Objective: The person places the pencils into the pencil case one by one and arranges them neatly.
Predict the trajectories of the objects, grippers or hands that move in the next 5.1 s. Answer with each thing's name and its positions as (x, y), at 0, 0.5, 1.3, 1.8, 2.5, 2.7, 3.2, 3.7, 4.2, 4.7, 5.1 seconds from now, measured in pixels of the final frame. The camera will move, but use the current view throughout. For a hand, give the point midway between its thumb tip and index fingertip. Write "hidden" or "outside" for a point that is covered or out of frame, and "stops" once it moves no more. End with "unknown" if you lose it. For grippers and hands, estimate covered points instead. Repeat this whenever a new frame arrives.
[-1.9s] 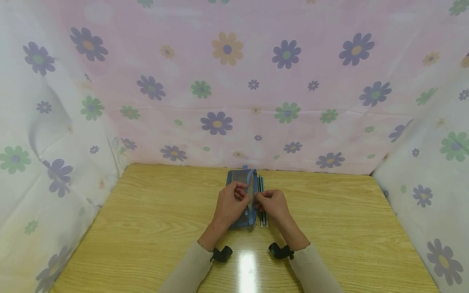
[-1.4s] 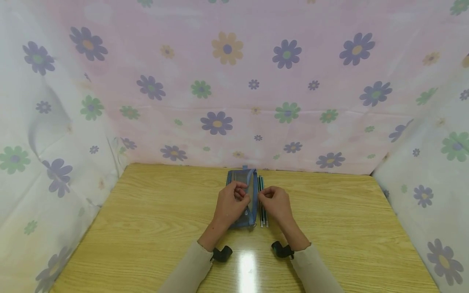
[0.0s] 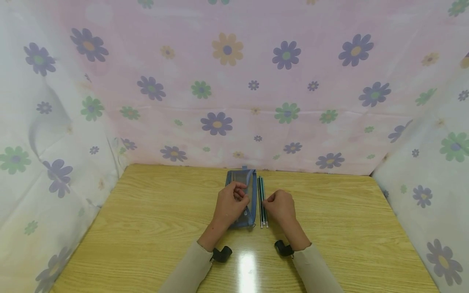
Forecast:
green pencil: (265, 202) (266, 202) (268, 203) (267, 202) (263, 200) (260, 199) (257, 198) (254, 197) (253, 197) (256, 199) (257, 200)
right hand: (260, 204) (262, 209) (264, 208) (263, 207) (257, 205) (256, 203) (253, 200) (250, 197) (251, 196) (255, 193) (256, 193)

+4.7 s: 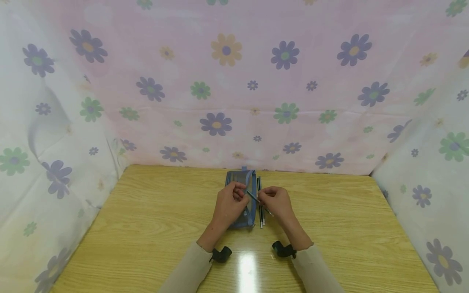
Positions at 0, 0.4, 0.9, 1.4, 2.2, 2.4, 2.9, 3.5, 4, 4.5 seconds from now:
right hand: (255, 194) (256, 194) (257, 198) (257, 205) (254, 206) (251, 204) (247, 202) (247, 202) (255, 200) (258, 203)

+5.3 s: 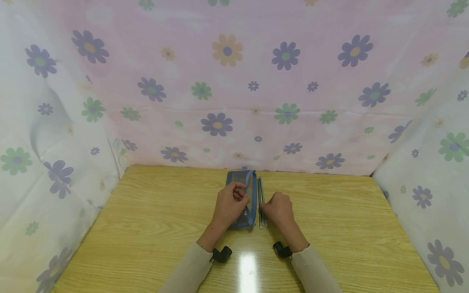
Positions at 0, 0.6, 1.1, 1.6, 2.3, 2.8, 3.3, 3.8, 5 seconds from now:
green pencil: (264, 202) (265, 202) (266, 201) (264, 201) (259, 199) (254, 198) (251, 198) hidden hidden
right hand: (260, 210) (261, 209) (262, 210) (261, 208) (256, 207) (252, 203) (249, 202) (252, 201) (260, 211)

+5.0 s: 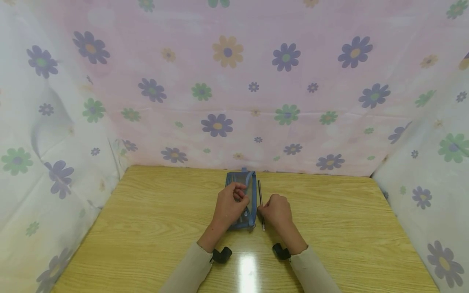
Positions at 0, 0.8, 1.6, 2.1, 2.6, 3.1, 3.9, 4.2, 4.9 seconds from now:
dark pencil: (261, 205) (263, 206) (263, 200) (259, 199) (255, 199) (252, 200) hidden hidden hidden
right hand: (260, 212) (261, 214) (260, 210) (255, 205) (252, 203) (249, 201) (251, 200) (255, 200) (261, 199)

